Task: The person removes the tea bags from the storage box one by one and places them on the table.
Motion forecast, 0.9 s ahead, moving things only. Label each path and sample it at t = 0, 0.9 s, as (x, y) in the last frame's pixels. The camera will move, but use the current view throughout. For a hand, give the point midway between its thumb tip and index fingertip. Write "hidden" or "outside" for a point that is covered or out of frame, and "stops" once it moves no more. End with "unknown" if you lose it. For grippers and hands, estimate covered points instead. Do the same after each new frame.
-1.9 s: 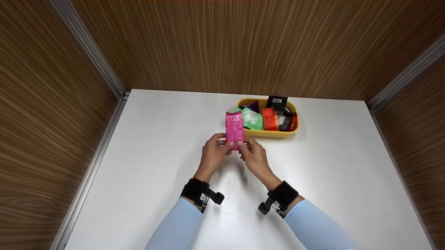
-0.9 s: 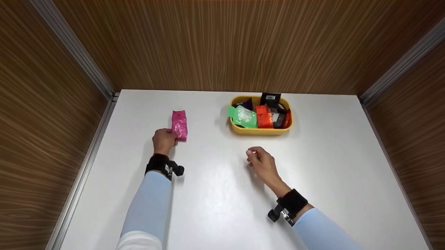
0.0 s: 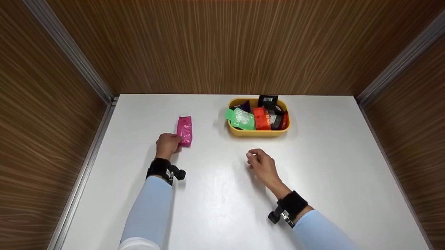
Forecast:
pink tea packet: (184, 131) (177, 140)
left hand: (183, 136) (207, 116)
right hand: (251, 152) (258, 125)

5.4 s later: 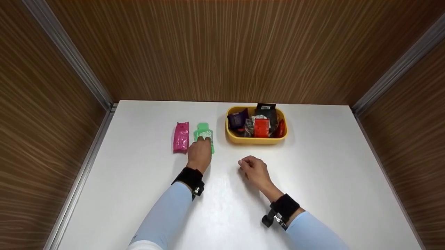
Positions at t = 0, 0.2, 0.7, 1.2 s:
left hand: (210, 143) (212, 148) (223, 142) (243, 129)
right hand: (243, 162) (245, 160) (258, 141) (270, 119)

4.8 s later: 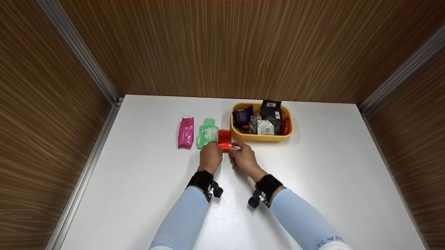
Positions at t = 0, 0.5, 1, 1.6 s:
left hand: (224, 148) (224, 147) (223, 142) (239, 138)
right hand: (235, 146) (236, 147) (253, 143) (283, 128)

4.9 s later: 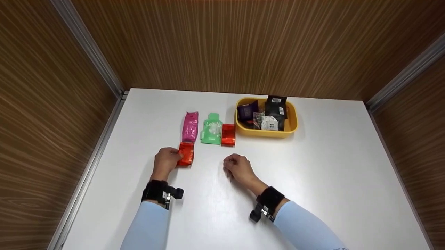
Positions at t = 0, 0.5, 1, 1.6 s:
left hand: (184, 152) (186, 151) (186, 144) (237, 130)
right hand: (228, 162) (231, 162) (238, 157) (250, 137)

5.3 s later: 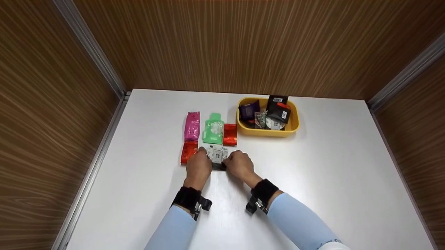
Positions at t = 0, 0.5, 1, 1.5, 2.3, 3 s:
white and black patterned tea sachet: (218, 157) (217, 156) (212, 152) stops
left hand: (211, 156) (214, 158) (220, 161) (221, 159) (261, 133) (260, 129)
right hand: (231, 162) (232, 162) (232, 160) (238, 158) (266, 127) (279, 114)

